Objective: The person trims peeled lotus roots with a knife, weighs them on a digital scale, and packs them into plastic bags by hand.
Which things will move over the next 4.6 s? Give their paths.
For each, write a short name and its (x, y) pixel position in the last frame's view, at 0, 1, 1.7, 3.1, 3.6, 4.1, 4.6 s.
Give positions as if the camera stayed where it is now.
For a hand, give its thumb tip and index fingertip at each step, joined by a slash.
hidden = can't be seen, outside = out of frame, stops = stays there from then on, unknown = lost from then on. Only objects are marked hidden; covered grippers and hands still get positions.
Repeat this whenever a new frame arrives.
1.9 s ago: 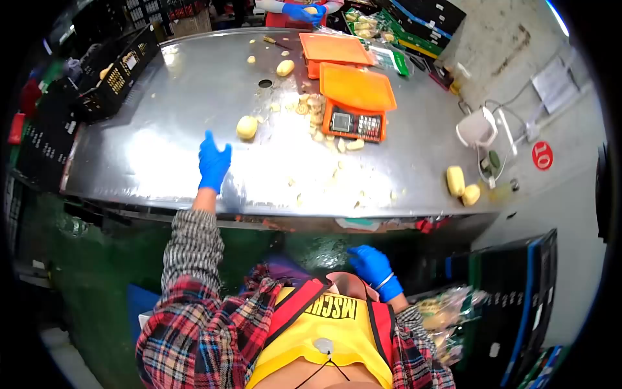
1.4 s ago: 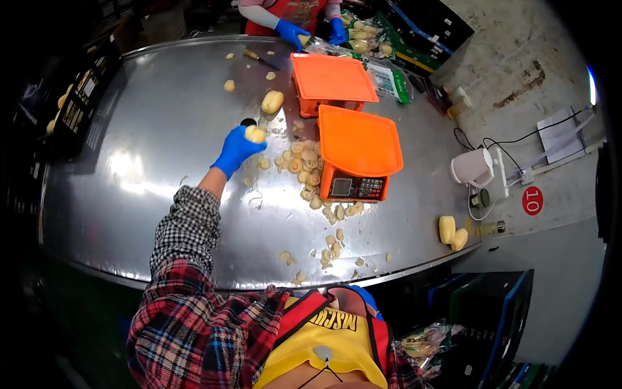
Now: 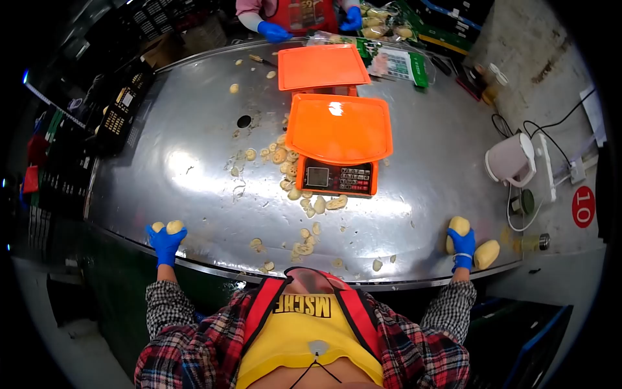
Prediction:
large peeled lotus root: (457, 232) (313, 239) (189, 239) (164, 153) (160, 158) (162, 206) (188, 252)
large peeled lotus root: (486, 254) (486, 254) (415, 228) (250, 216) stops
knife with wooden handle: (263, 61) hidden hidden (256, 63) (199, 156) (274, 246) (391, 272)
left hand: (184, 231)/(165, 228) (318, 253)/(330, 220) (175, 224)/(183, 220) (164, 156)/(160, 141) (165, 155)/(161, 149) (154, 192)/(174, 189) (177, 235)/(194, 231)
right hand: (448, 230)/(464, 225) (374, 235)/(382, 219) (406, 241)/(429, 218) (250, 66)/(257, 60) (208, 162)/(201, 149) (260, 253)/(265, 244) (375, 267)/(374, 265)

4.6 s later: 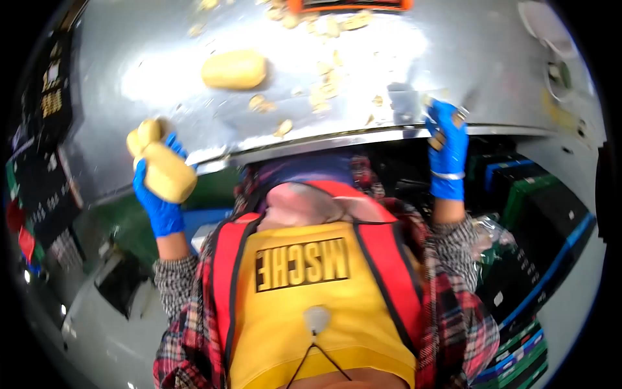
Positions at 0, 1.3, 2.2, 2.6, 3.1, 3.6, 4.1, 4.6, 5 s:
large peeled lotus root: (167, 172) (132, 148) (159, 126) (157, 123) (160, 123) (160, 121) (126, 94) (161, 98) (193, 75)
knife with wooden handle: (457, 117) hidden hidden hidden hidden hidden outside (178, 105) (221, 54)
orange digital scale with keypad and rounded tray: (350, 4) outside outside stops
left hand: (141, 162)/(164, 139) (107, 148)/(128, 119) (147, 118)/(163, 109) (141, 115)/(162, 108) (142, 116)/(163, 106) (142, 116)/(162, 105) (152, 90)/(120, 73) (195, 104)/(167, 71) (223, 92)/(191, 55)
right hand: (441, 109)/(437, 107) outside unknown

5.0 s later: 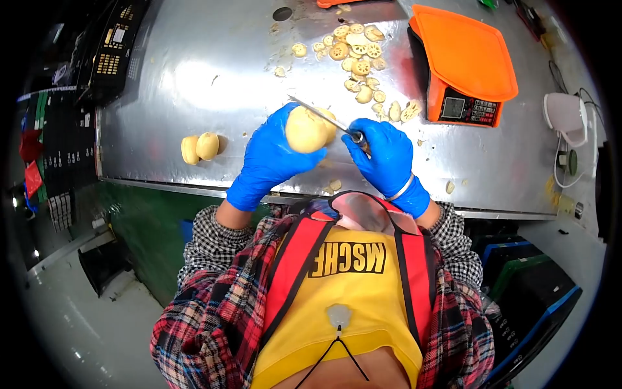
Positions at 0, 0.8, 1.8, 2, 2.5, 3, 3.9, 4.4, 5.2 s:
large peeled lotus root: (305, 129) (336, 120) (310, 96) (312, 79) (243, 101) (233, 111) stops
large peeled lotus root: (328, 126) (328, 126) (328, 126) (328, 126) (328, 126) (322, 117) (326, 120) (328, 131) (327, 103)
knife with wooden handle: (332, 124) (367, 114) (356, 34) (376, 33) (353, 93) (350, 105) (350, 105) (352, 111) (360, 62)
left hand: (323, 152)/(301, 108) (353, 136)/(335, 91) (319, 115)/(320, 76) (326, 109)/(316, 52) (259, 114)/(245, 94) (330, 136)/(318, 93) (342, 146)/(327, 103) (349, 159)/(327, 111) (336, 109)/(335, 94)
right hand: (348, 141)/(355, 123) (363, 134)/(367, 130) (332, 86)/(334, 64) (350, 79)/(355, 56) (347, 126)/(346, 121) (356, 127)/(359, 113) (355, 130)/(360, 125) (357, 138)/(360, 136) (344, 101)/(354, 60)

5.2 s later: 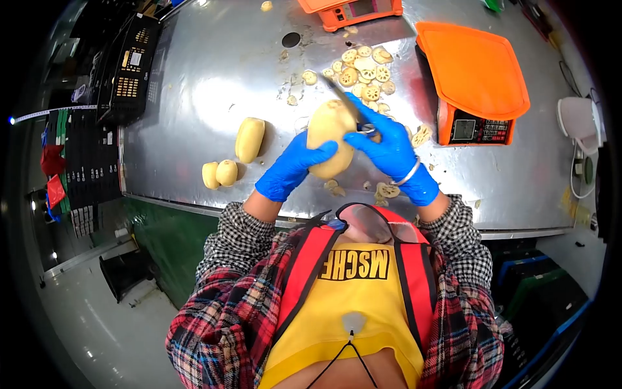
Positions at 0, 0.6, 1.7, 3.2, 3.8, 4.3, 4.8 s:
large peeled lotus root: (330, 138) (335, 130) (289, 165) (328, 87) (329, 96) (340, 131) (313, 161)
knife with wooden handle: (350, 105) (333, 144) (454, 174) hidden (506, 187) (506, 187) (517, 193)
left hand: (336, 146)/(338, 127) (347, 162)/(337, 133) (328, 166)/(301, 107) (324, 128)/(303, 99) (322, 130)/(303, 101) (324, 137)/(309, 108) (313, 166)/(292, 145)
right hand: (345, 136)/(352, 96) (368, 148)/(358, 130) (466, 193)/(472, 189) outside unknown

